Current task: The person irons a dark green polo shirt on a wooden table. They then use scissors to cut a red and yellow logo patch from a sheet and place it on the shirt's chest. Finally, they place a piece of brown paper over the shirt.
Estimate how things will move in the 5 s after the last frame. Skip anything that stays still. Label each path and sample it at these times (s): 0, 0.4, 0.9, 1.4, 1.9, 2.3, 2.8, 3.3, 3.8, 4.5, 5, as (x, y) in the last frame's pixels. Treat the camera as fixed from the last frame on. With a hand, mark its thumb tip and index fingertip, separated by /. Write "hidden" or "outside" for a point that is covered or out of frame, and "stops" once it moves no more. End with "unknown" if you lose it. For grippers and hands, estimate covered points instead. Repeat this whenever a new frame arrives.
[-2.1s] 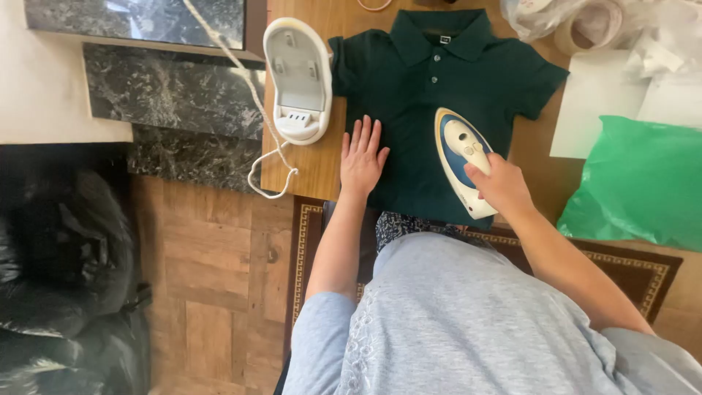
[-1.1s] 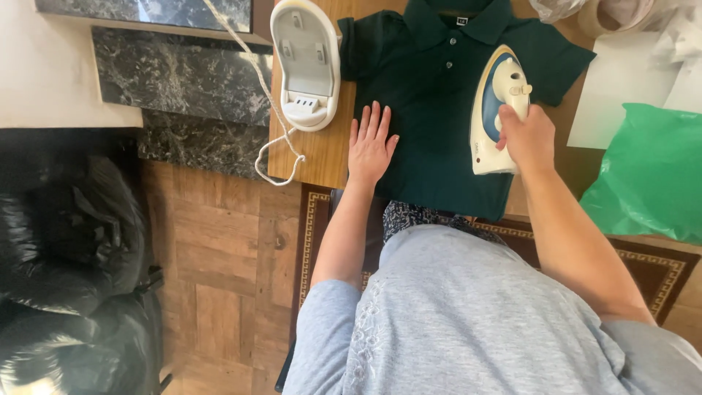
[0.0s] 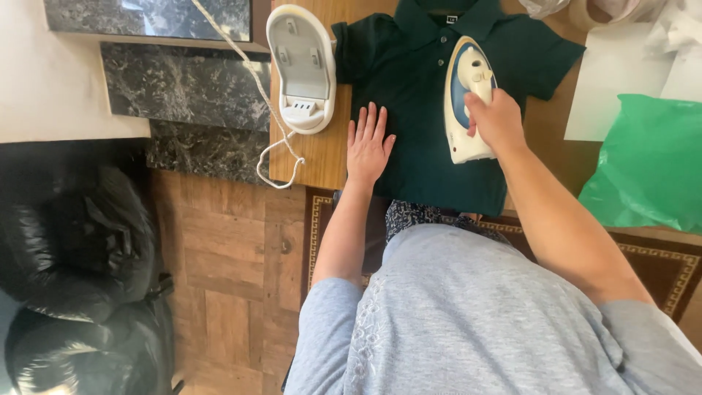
white and blue iron: (469, 99) (498, 111) (476, 90) (468, 138) (419, 123) (391, 98) (401, 159) (284, 78) stops
left hand: (394, 136)/(384, 108) (395, 135)/(384, 108) (395, 136)/(384, 108) (395, 136)/(384, 108) (394, 143)/(371, 106) (364, 171)/(350, 125) (348, 207)/(328, 172) (314, 143)/(284, 128) (326, 132)/(270, 118) (328, 130)/(271, 116) (328, 126)/(274, 113)
right hand: (458, 98)/(470, 121) (495, 114)/(508, 135) (470, 85)/(477, 110) (462, 147)/(476, 168) (408, 125)/(428, 137) (378, 96)/(389, 106) (395, 167)/(413, 170) (285, 114)/(286, 88) (262, 98)/(265, 75) (265, 93)/(264, 75) (269, 90)/(267, 102)

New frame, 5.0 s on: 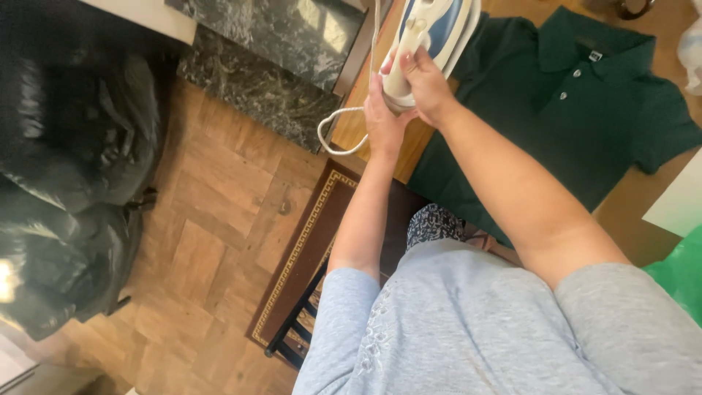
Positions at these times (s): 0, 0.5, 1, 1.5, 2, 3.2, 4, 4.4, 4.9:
white and blue iron: (422, 38) (429, 25) stops
green plastic bag: (680, 274) (680, 274) (680, 274) outside (678, 280) (690, 292) outside outside outside
left hand: (419, 110)/(374, 74) (416, 122)/(383, 94) (501, 235)/(507, 204) (502, 232)/(506, 202) (632, 273)/(634, 220) outside outside (691, 338)/outside (677, 311)/(679, 302)
right hand: (404, 49)/(390, 61) (425, 108)/(437, 85) (673, 330)/(676, 314) outside outside outside outside outside outside

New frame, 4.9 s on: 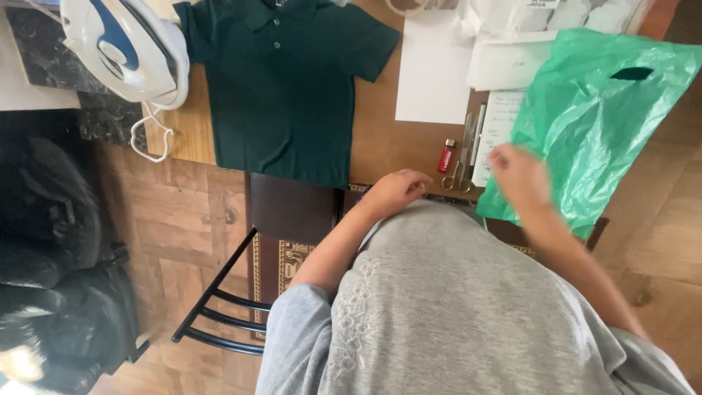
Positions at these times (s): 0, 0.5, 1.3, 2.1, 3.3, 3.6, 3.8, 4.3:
metal scissors: (462, 162) (457, 157) (433, 146) (436, 121) (405, 124) (382, 129) (375, 136) (378, 133)
left hand: (424, 189)/(430, 180) (393, 187)/(401, 178) (399, 150)/(406, 142) (457, 116)/(463, 131) (419, 118)/(430, 139) (395, 127)/(405, 147) (386, 138)/(394, 154) (389, 138)/(391, 157)
right hand: (497, 158)/(496, 158) (448, 172)/(465, 172) (435, 164)/(439, 168) (435, 151)/(443, 153) (394, 172)/(413, 155) (420, 159)/(426, 154) (466, 127)/(469, 114) (658, 11)/(647, 7)

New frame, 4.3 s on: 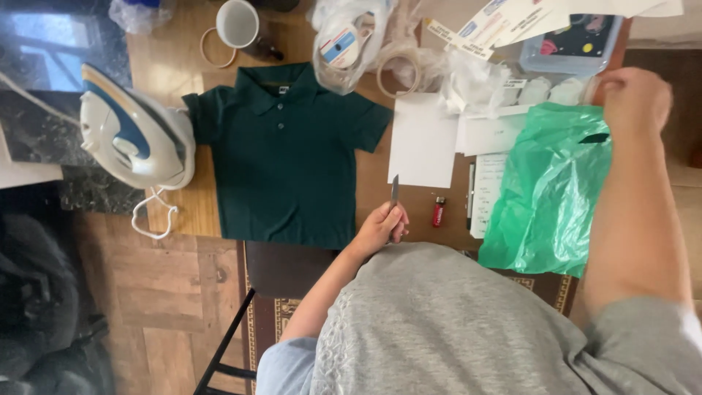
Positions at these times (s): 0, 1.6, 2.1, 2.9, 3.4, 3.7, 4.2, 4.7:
metal scissors: (394, 206) (326, 212) (338, 209) (412, 201) (409, 213) (402, 221) (383, 213) (381, 210)
strip of red logo patches: hidden (315, 180) (313, 187) (328, 180) (330, 185) (332, 190) stops
left hand: (401, 207)/(404, 223) (330, 211)/(347, 210) (318, 203)/(332, 190) (355, 190)/(337, 158) (351, 186)/(342, 168) (342, 185)/(337, 173) (341, 190)/(336, 161) (342, 189)/(336, 161)
right hand: (611, 87)/(600, 83) (364, 185)/(359, 185) (347, 231)/(349, 217) (391, 237)/(399, 229) (400, 250)/(409, 233) (398, 247)/(409, 250) (380, 242)/(388, 244) (378, 237)/(389, 242)

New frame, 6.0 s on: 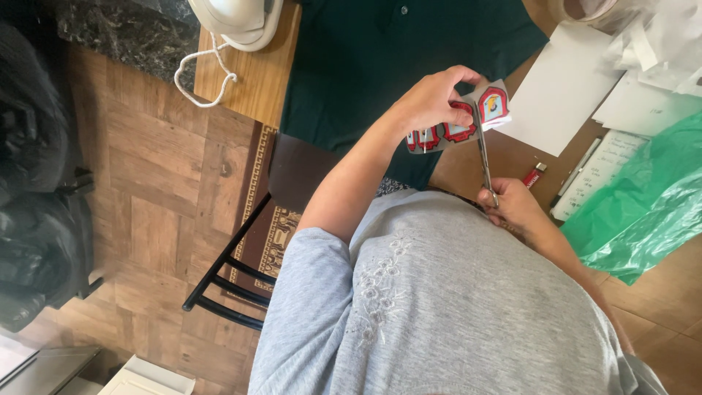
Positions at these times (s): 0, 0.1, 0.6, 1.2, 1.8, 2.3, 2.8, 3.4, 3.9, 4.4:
metal scissors: (484, 160) (484, 158) (479, 155) (550, 151) (528, 128) (537, 117) stops
strip of red logo patches: (457, 124) (458, 126) (443, 132) (438, 144) (497, 135) (560, 141) stops
single red and yellow logo patch: hidden hidden (476, 100) (479, 101) (479, 101) (479, 101) (485, 95) (429, 42) stops
left hand: (472, 125)/(479, 83) (472, 127)/(480, 85) (465, 129)/(472, 92) (449, 138)/(448, 120) (495, 130)/(486, 110) (471, 116)/(458, 99) (469, 106)/(463, 97) (407, 113)/(403, 88) (436, 109)/(431, 67) (441, 112)/(439, 65)
right hand: (476, 188)/(488, 202) (476, 187)/(488, 201) (469, 182)/(484, 194) (532, 185)/(549, 198) (528, 154)/(514, 156) (569, 149)/(605, 144) (477, 124)/(476, 125) (442, 45)/(444, 47) (456, 44)/(454, 43) (453, 137)/(453, 132)

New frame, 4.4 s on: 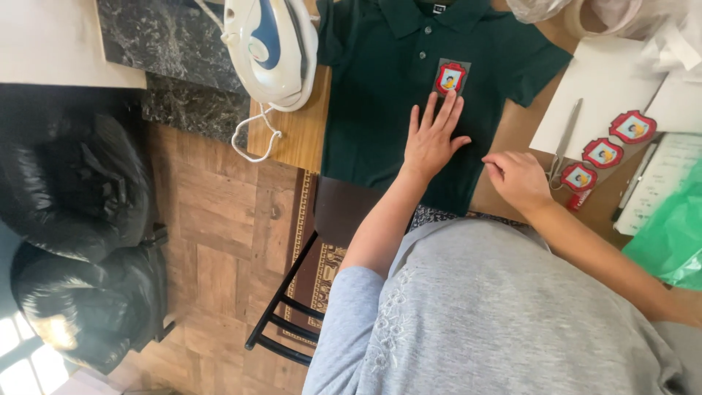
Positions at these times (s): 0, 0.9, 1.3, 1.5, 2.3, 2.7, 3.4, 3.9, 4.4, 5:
right hand: (486, 163)/(485, 158) (506, 166)/(506, 160) (506, 166)/(508, 159) stops

